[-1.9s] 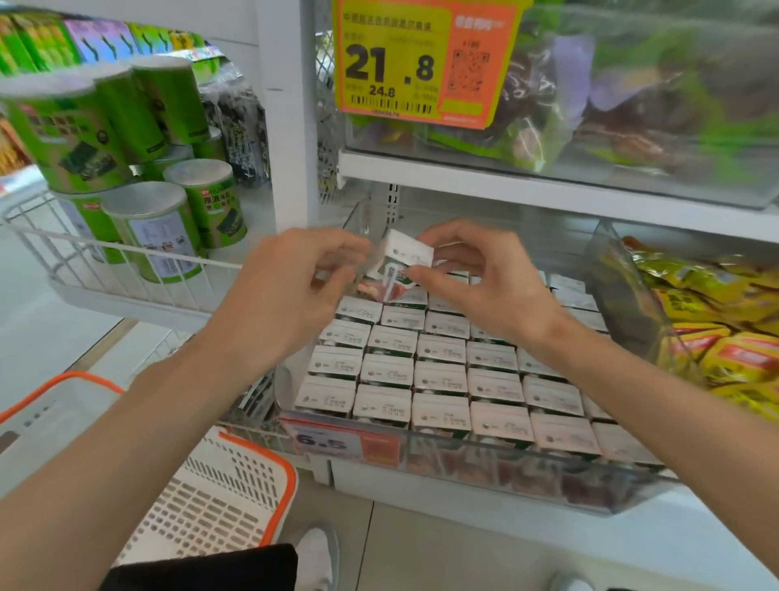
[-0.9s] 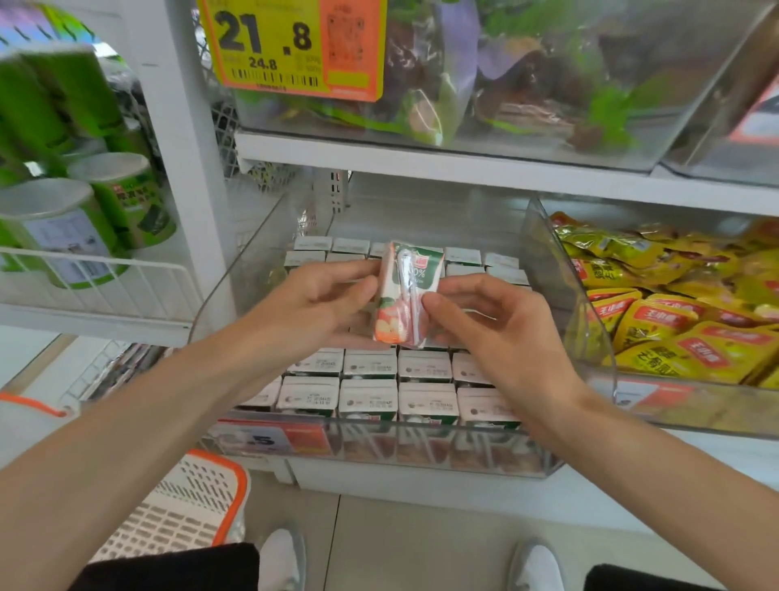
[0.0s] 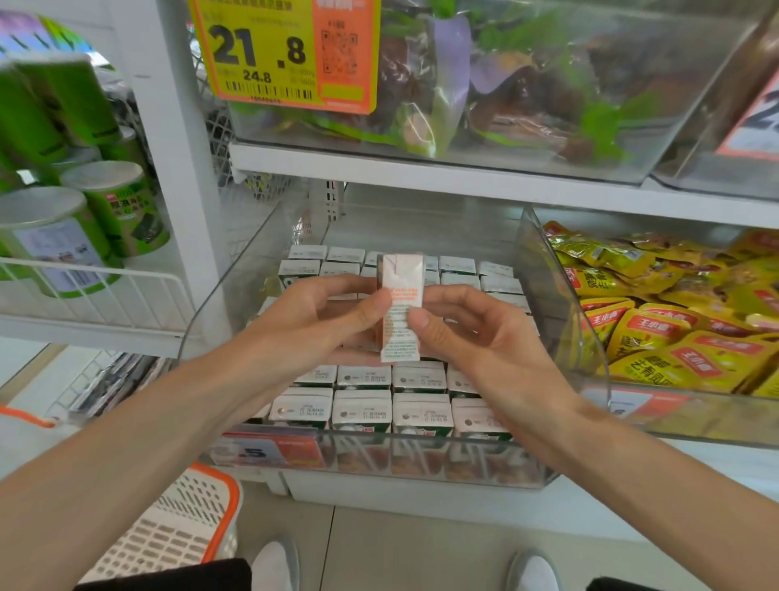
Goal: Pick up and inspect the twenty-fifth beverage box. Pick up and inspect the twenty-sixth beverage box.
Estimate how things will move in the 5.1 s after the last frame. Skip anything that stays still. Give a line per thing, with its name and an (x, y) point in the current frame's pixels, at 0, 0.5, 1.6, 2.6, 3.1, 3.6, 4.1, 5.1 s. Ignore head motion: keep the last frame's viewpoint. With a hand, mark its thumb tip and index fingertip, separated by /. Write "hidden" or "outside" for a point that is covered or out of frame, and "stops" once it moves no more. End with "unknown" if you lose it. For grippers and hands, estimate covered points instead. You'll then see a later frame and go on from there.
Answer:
small apple juice carton: (400, 307) (401, 306) (401, 297) (405, 308) (408, 299) (408, 303) (436, 300) (301, 258)
left hand: (390, 296)/(400, 287) (380, 312)/(394, 290) (375, 291)/(393, 285) (391, 304)/(394, 271) (394, 320)/(395, 274) (395, 330)/(399, 281) (394, 281)/(416, 263) (300, 353)/(290, 353)
right hand: (418, 321)/(415, 304) (421, 317)/(415, 305) (424, 309)/(426, 297) (411, 324)/(414, 304) (407, 333)/(412, 293) (419, 330)/(417, 279) (448, 285)/(421, 309) (307, 256)/(309, 222)

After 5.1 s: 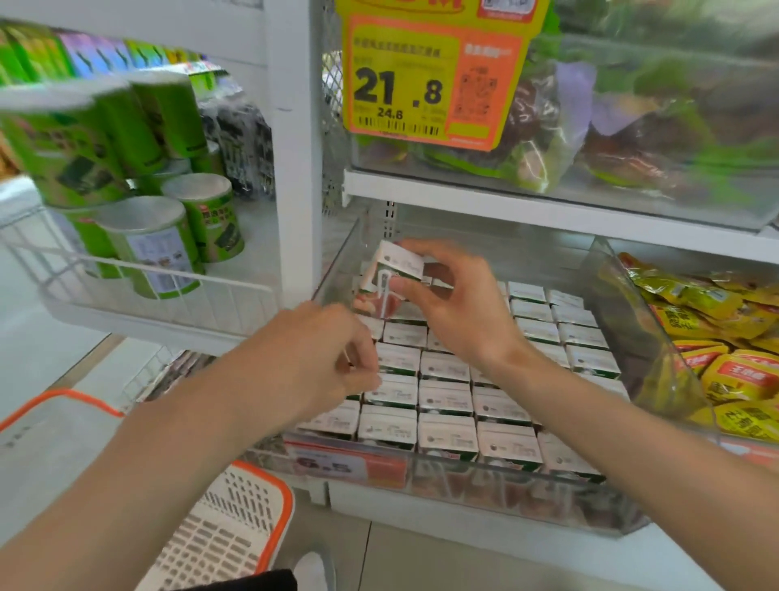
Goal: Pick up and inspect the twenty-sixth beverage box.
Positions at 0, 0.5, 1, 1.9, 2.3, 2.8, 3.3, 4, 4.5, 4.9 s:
small apple juice carton: (389, 279) (368, 296) (366, 304) stops
small apple juice carton: hidden hidden (403, 311) (457, 317) (495, 335) (512, 338) (506, 339) (509, 335) (503, 343) (504, 336)
left hand: (386, 373)/(376, 372) (396, 376)/(386, 363) (396, 373)/(387, 365) (445, 320)/(437, 263) (467, 328)/(483, 316) (505, 344)/(506, 316) (506, 336)/(503, 315) (486, 334)/(488, 314) (517, 344)/(517, 315) (518, 375)/(497, 310)
right hand: (394, 278)/(395, 244) (369, 305)/(367, 281) (407, 316)/(402, 301) (493, 305)/(487, 281) (519, 344)/(523, 320) (550, 325)/(512, 336) (533, 344)/(521, 339) (535, 347)/(525, 334) (519, 351)/(514, 316) (516, 352)/(505, 312)

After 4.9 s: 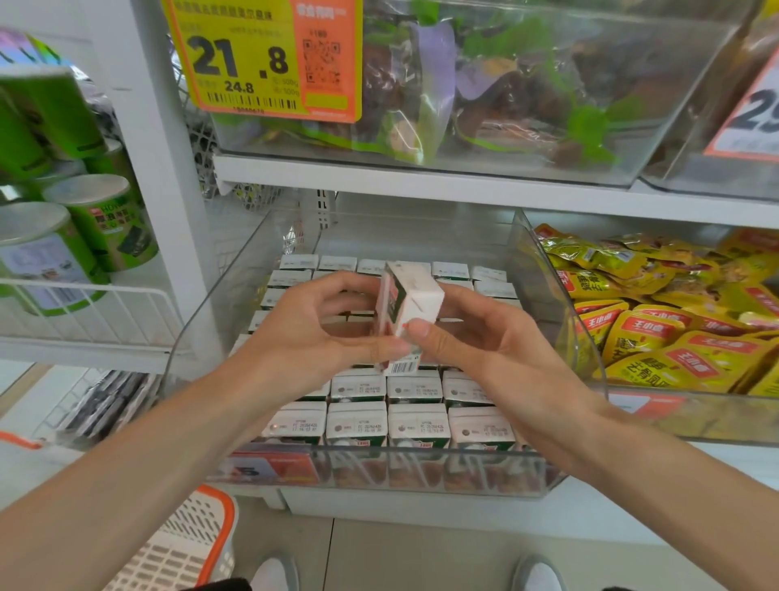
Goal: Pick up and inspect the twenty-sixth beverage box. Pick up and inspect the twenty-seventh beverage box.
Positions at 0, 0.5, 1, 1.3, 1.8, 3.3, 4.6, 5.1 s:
small apple juice carton: (407, 316) (410, 321) (429, 309) (430, 311) (418, 313) (328, 299) stops
small apple juice carton: hidden hidden hidden hidden hidden (370, 305) (396, 308) (410, 311)
left hand: (409, 352)/(397, 290) (396, 338)/(403, 290) (408, 312)/(402, 235) (433, 350)/(442, 259) (384, 351)/(400, 280) (336, 357)/(350, 337) (381, 305)/(396, 284) (382, 301)/(407, 294)
right hand: (413, 330)/(406, 291) (425, 351)/(408, 289) (454, 289)/(454, 257) (449, 313)/(424, 307) (440, 305)/(421, 306) (365, 306)/(353, 290) (427, 283)/(423, 249) (443, 313)/(439, 317)

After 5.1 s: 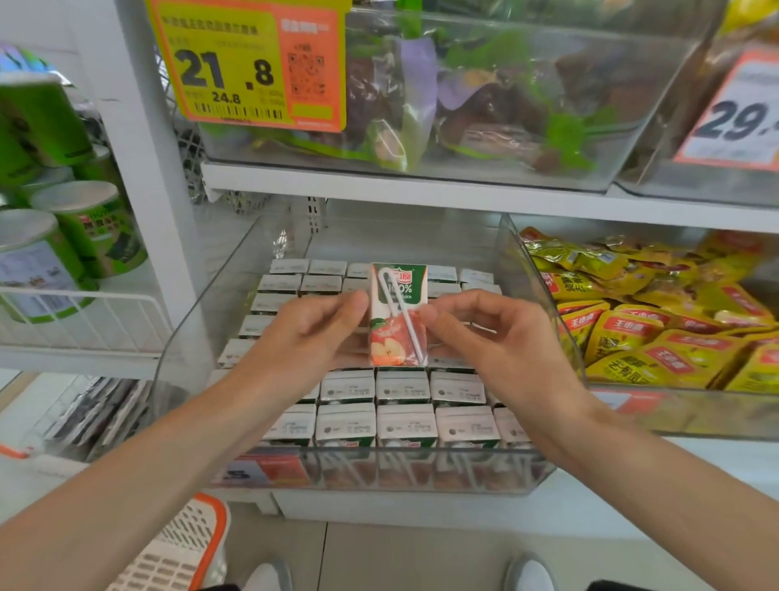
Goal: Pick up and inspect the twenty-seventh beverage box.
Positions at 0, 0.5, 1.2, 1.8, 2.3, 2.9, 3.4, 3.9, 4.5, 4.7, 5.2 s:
small apple juice carton: (398, 314) (396, 316) (393, 312) (397, 315) (402, 316) (401, 310) (399, 314) (413, 320) (418, 318) (401, 310) (383, 310)
left hand: (369, 304)/(395, 297) (393, 323)/(411, 308) (381, 321)/(385, 298) (380, 330)/(378, 321) (398, 338)/(401, 295) (396, 350)/(383, 290) (397, 336)/(386, 287) (387, 303)/(418, 274) (409, 340)/(404, 273) (410, 357)/(409, 300) (381, 340)/(386, 291)
right hand: (429, 315)/(425, 320) (407, 323)/(397, 309) (408, 326)/(398, 303) (417, 318)/(407, 305) (414, 310)/(402, 300) (403, 343)/(400, 302) (415, 329)/(411, 279) (422, 317)/(396, 312) (423, 289)/(399, 296) (400, 327)/(403, 271) (387, 332)/(387, 280)

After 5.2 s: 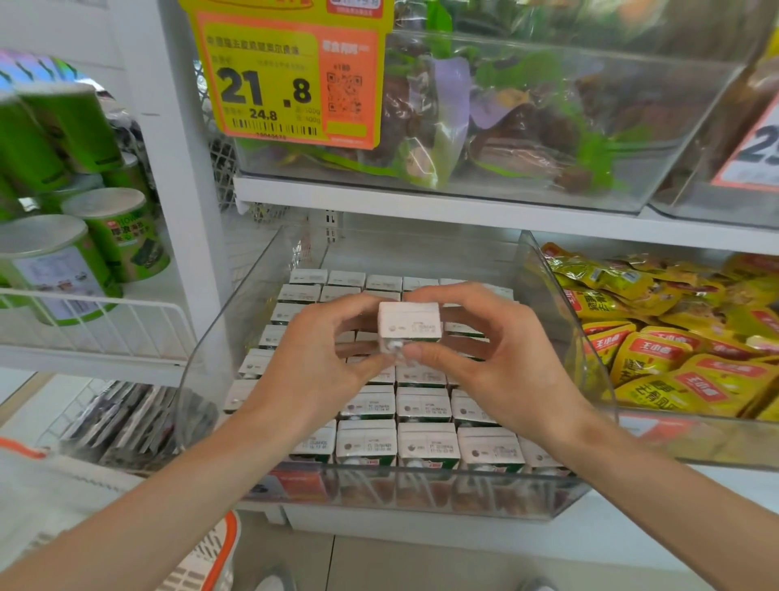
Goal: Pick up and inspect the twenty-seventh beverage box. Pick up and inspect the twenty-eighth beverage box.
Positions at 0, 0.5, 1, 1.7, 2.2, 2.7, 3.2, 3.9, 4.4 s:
small apple juice carton: (409, 327) (380, 292) (375, 320) (384, 321) (384, 321) hidden hidden hidden hidden
small green-and-white juice carton with orange fruit: hidden hidden hidden (423, 321) (426, 298) (432, 320) (415, 325) (405, 335) (425, 323)
left hand: (403, 355)/(410, 306) (348, 354)/(349, 335) (341, 353)/(348, 338) (346, 353)/(359, 338) (381, 344)/(390, 313) (428, 328)/(445, 310) (399, 332)/(415, 307) (415, 357)/(432, 307) (404, 323)/(416, 306)
right hand: (412, 348)/(412, 296) (383, 290)/(389, 258) (391, 321)/(375, 308) (425, 324)/(428, 307) (437, 296)/(439, 266) (454, 321)/(451, 285) (446, 333)/(430, 323) (431, 355)/(426, 338) (451, 320)/(448, 315)

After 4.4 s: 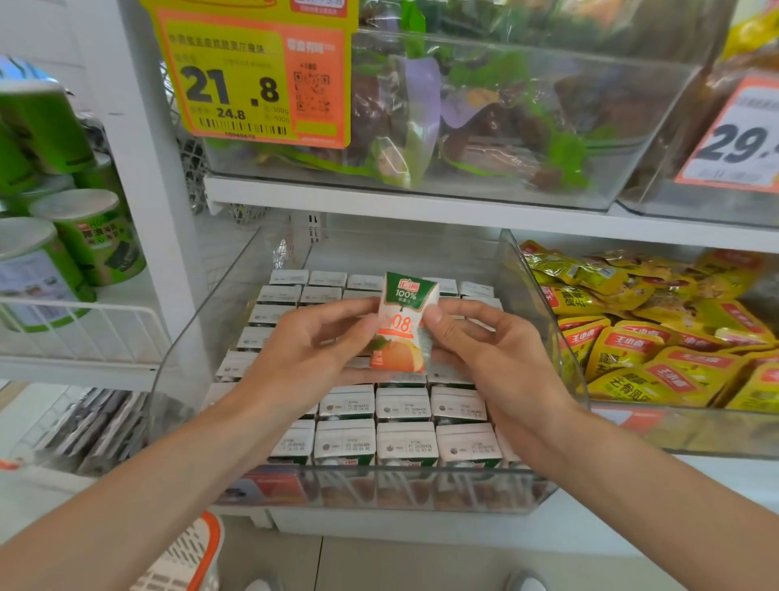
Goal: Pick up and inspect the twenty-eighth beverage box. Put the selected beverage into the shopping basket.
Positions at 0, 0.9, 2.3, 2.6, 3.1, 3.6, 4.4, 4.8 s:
small green-and-white juice carton with orange fruit: (403, 322) (397, 305) (376, 306) (384, 312) (383, 315) (337, 316) outside outside
left hand: (381, 322)/(394, 305) (386, 338)/(380, 277) (402, 356)/(396, 305) (406, 348)/(396, 292) (374, 322)/(385, 283) (355, 326)/(342, 263) outside outside/(150, 562)
right hand: (428, 318)/(427, 313) (421, 307)/(397, 305) (401, 337)/(405, 303) (395, 346)/(399, 300) (405, 325)/(407, 302) (356, 328)/(354, 291) (9, 559)/outside (165, 534)/(129, 541)

